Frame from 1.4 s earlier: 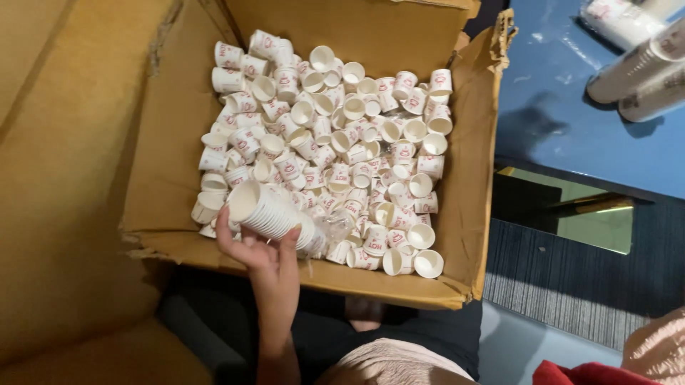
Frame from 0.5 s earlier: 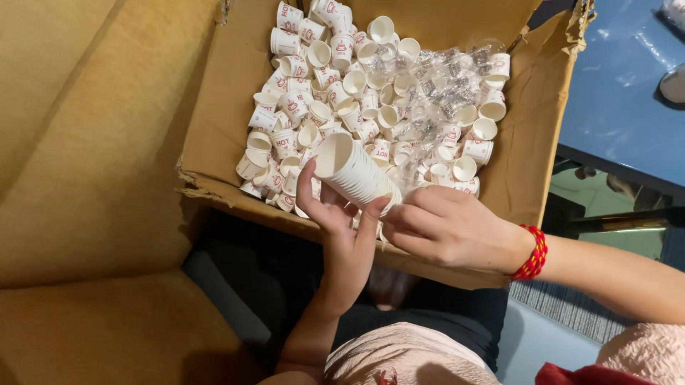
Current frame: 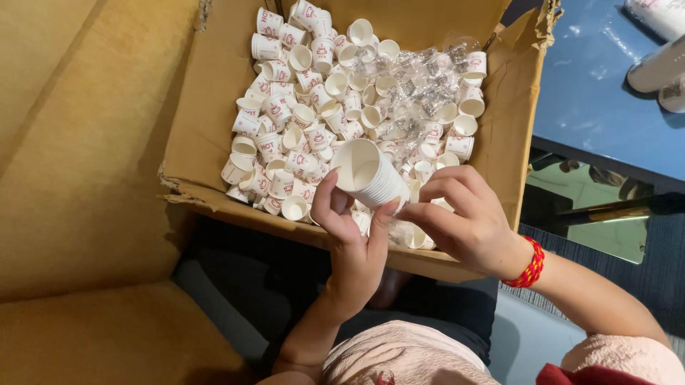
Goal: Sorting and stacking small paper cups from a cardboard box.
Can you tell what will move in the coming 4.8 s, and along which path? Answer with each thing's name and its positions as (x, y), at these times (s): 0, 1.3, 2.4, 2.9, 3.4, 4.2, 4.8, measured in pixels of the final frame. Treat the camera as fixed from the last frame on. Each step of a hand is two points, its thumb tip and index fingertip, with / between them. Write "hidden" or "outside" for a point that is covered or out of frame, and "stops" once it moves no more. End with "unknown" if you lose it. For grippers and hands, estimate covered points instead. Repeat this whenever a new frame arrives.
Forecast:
tall stack of white paper cups: (372, 178) (438, 204) (403, 277) (369, 243) (424, 195) (404, 207) (452, 172)
clear printed plastic cup sleeve: (405, 227) (432, 261) (402, 288) (377, 215) (428, 186) (416, 205) (449, 176)
left hand: (392, 205)/(336, 171) (384, 231)/(390, 220) (392, 248)/(381, 244) (400, 275)/(395, 282) (354, 359)/(321, 257) (403, 216)/(403, 175) (409, 230)/(366, 140)
right hand: (413, 220)/(406, 204) (465, 226)/(466, 220) (474, 219)/(480, 220) (394, 302)/(408, 192) (426, 233)/(432, 184) (398, 251)/(402, 215) (451, 169)/(451, 163)

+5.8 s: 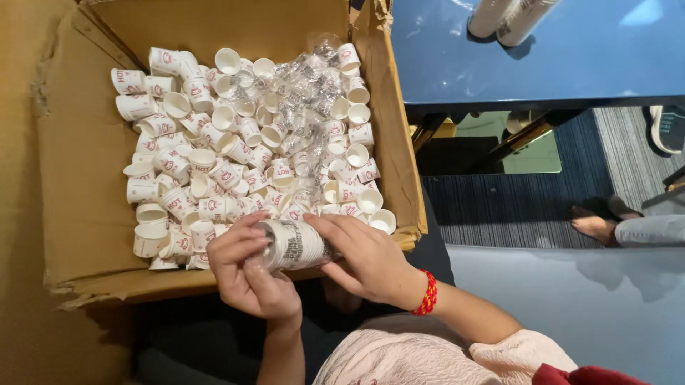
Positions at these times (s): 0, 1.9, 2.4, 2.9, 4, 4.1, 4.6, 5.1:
left hand: (249, 251)/(244, 232) (162, 253)/(149, 261) (158, 272)/(155, 278) (165, 267)/(166, 276) (170, 267)/(169, 272) (170, 267)/(170, 272) (174, 267)/(169, 268) (178, 263)/(185, 267)

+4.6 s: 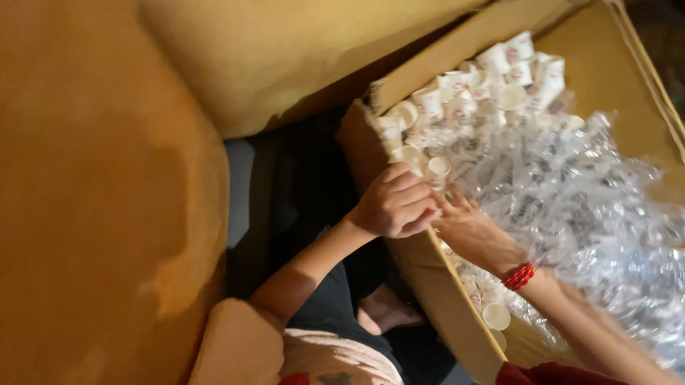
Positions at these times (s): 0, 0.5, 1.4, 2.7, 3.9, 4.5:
bunch of clear plastic sleeves: (557, 203) (557, 203) (557, 203) (626, 226) (608, 191) outside
left hand: (434, 211)/(428, 204) (433, 210)/(419, 210) (455, 272)/(490, 263) (479, 212)/(503, 209) (560, 167)/(574, 137) (663, 88)/(674, 58)
right hand: (447, 228)/(432, 218) (532, 295)/(492, 253) (498, 349)/(481, 325) (596, 321)/(563, 279) (580, 218)/(617, 213) (562, 150)/(555, 132)

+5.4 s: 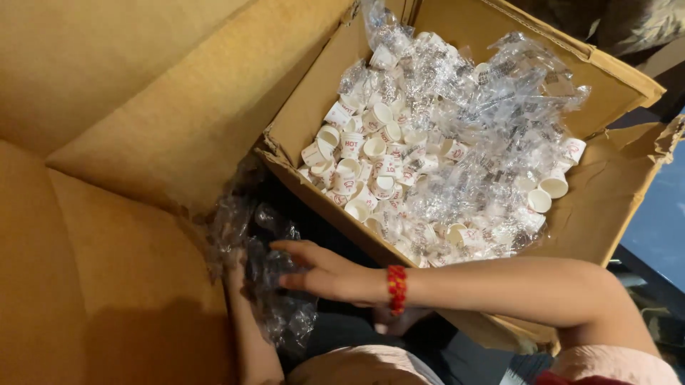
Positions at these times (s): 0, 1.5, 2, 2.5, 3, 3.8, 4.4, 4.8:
bunch of clear plastic sleeves: (262, 267) (254, 228) (242, 217) (242, 217) (242, 217) (249, 223) (245, 243) (283, 245)
crumpled clear plastic sleeve: hidden hidden (505, 105) (555, 51) (364, 199) hidden hidden hidden
left hand: (227, 236)/(216, 218) (264, 243)/(257, 232) (317, 249)/(330, 239) (283, 204)/(258, 174) (330, 221)/(338, 196) (320, 227)/(286, 183) (228, 212)/(230, 206) (254, 207)/(244, 196)
right hand: (284, 280)/(276, 245) (500, 135)/(489, 122) (498, 130)/(499, 127) (512, 97)/(521, 81) (371, 231)/(355, 211) (468, 173)/(469, 133) (522, 129)/(524, 100) (516, 132)/(510, 124)

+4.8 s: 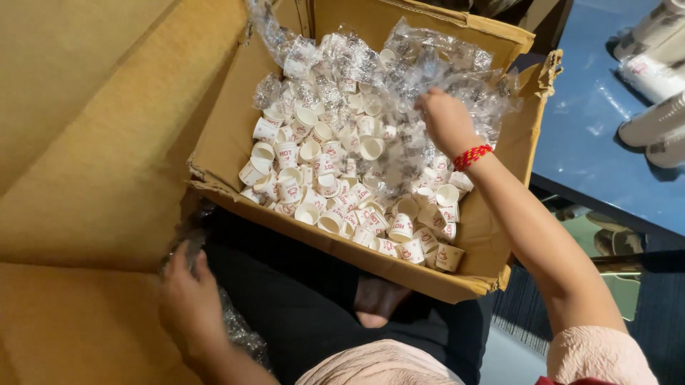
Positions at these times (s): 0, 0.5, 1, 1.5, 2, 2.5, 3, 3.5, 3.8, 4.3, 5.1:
bunch of clear plastic sleeves: (214, 294) (214, 294) (200, 287) (196, 266) (196, 266) (202, 296) (220, 273) (205, 285) (204, 299) (199, 287) (199, 287)
crumpled clear plastic sleeve: (423, 91) (288, 239) hidden hidden hidden hidden hidden hidden hidden hidden hidden
short stack of white paper cups: hidden hidden hidden hidden (336, 193) (345, 177) (349, 153) (350, 175) (354, 179) (340, 148) (323, 175)
left hand: (198, 253)/(186, 246) (280, 242)/(261, 221) (192, 264)/(170, 256) (232, 198)/(177, 181) (271, 275)/(259, 255) (199, 242)/(194, 250) (222, 235)/(201, 229) (234, 250)/(205, 248) (199, 239)/(200, 252) (210, 231)/(200, 223) (339, 183)/(315, 157)
right hand: (425, 113)/(418, 107) (316, 247)/(296, 216) (371, 225)/(364, 213) (367, 241)/(359, 222) (349, 199)/(331, 196) (354, 185)/(358, 180) (356, 164)/(360, 161) (364, 179)/(360, 174) (368, 179)/(359, 171) (350, 158)/(350, 150) (351, 204)/(343, 195)

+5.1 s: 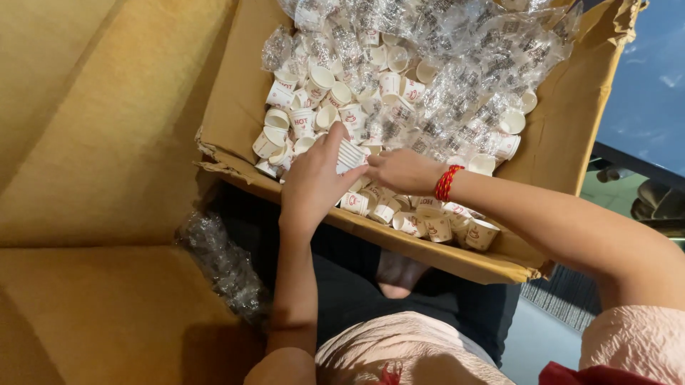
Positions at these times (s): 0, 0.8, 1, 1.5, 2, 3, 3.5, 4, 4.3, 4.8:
short stack of white paper cups: (347, 156) (338, 149) (338, 148) (335, 141) (338, 145) (333, 147) (338, 148) (332, 153) (339, 155) (333, 151)
white paper cup with red print: hidden (351, 119) (357, 97) (342, 120) hidden hidden hidden hidden hidden hidden
white paper cup with red print: hidden hidden hidden hidden hidden (342, 114) (344, 129) hidden hidden hidden
few nested white paper cups: hidden hidden hidden hidden hidden hidden hidden (353, 112) (358, 136) hidden
left hand: (364, 165)/(337, 135) (354, 162)/(332, 108) (355, 162)/(327, 104) (355, 156)/(327, 101) (357, 160)/(331, 109) (354, 164)/(315, 97) (357, 168)/(334, 122) (352, 161)/(331, 126) (354, 169)/(331, 99) (353, 159)/(322, 122)
right hand: (376, 181)/(367, 171) (373, 154)/(365, 143) (371, 110)/(368, 102) (361, 104)/(351, 116) (372, 183)/(358, 168) (353, 127)/(357, 139) (370, 181)/(364, 168) (364, 112)/(362, 99) (364, 135)/(349, 118) (361, 95)/(364, 108)

